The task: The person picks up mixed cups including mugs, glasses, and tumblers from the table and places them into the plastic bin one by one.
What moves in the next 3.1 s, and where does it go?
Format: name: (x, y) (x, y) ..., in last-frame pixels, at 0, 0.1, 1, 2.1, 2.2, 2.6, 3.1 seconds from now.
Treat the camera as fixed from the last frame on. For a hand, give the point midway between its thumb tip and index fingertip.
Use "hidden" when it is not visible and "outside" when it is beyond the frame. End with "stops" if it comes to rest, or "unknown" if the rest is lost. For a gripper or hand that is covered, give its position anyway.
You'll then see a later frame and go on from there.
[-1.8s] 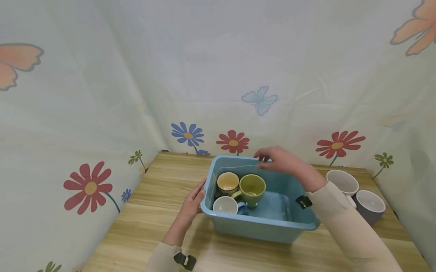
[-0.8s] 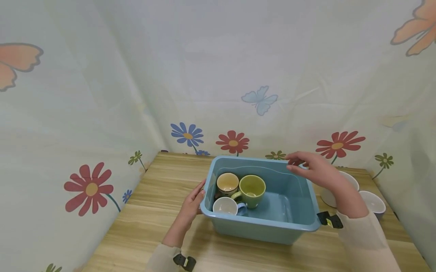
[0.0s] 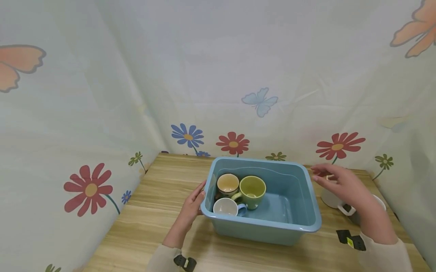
right hand: (304, 174) (307, 175) (337, 193) (360, 196) (363, 197) stops

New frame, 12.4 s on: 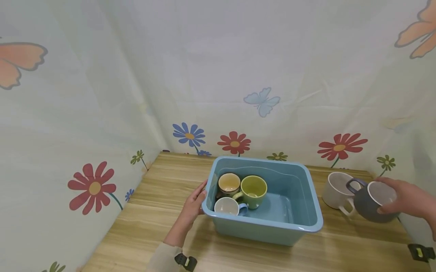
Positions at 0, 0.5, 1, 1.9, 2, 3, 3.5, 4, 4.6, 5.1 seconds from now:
dark gray mug with white interior: (375, 202) (370, 196) (366, 190) (353, 185) (351, 185) (324, 179) (313, 176) (304, 176) (295, 179) (288, 184)
right hand: (370, 195) (364, 190) (360, 185) (348, 180) (346, 180) (317, 174) (305, 171) (294, 171) (285, 173) (278, 179)

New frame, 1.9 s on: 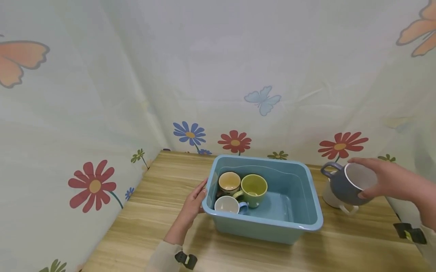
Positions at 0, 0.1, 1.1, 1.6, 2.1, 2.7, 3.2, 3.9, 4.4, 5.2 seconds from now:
dark gray mug with white interior: (354, 184) (352, 183) (325, 177) (314, 174) (304, 174) (296, 178) (289, 183) (279, 193) (277, 196) (272, 199)
right hand: (349, 179) (347, 178) (318, 173) (306, 170) (295, 169) (285, 172) (278, 178) (269, 188) (266, 191) (261, 194)

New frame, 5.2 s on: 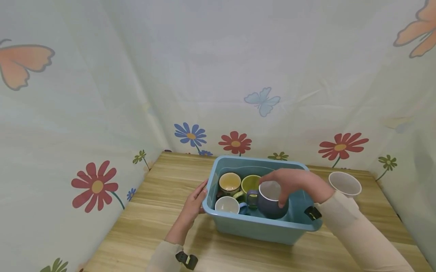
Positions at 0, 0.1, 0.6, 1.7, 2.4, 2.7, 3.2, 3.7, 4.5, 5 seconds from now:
dark gray mug with white interior: (272, 199) (272, 199) (272, 200) (268, 204) (266, 205) (265, 205) (263, 206) stops
right hand: (261, 194) (261, 194) (261, 196) (258, 201) (255, 203) (255, 204) (255, 205) (255, 207) stops

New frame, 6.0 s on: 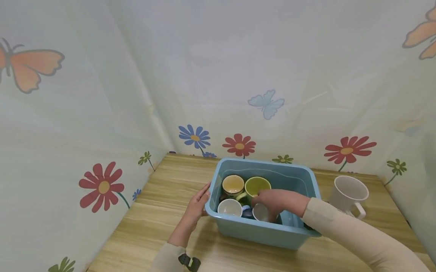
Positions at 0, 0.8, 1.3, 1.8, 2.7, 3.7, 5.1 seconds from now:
right hand: (256, 214) (254, 216) (254, 217) (256, 217) (254, 207) (253, 196) (272, 184)

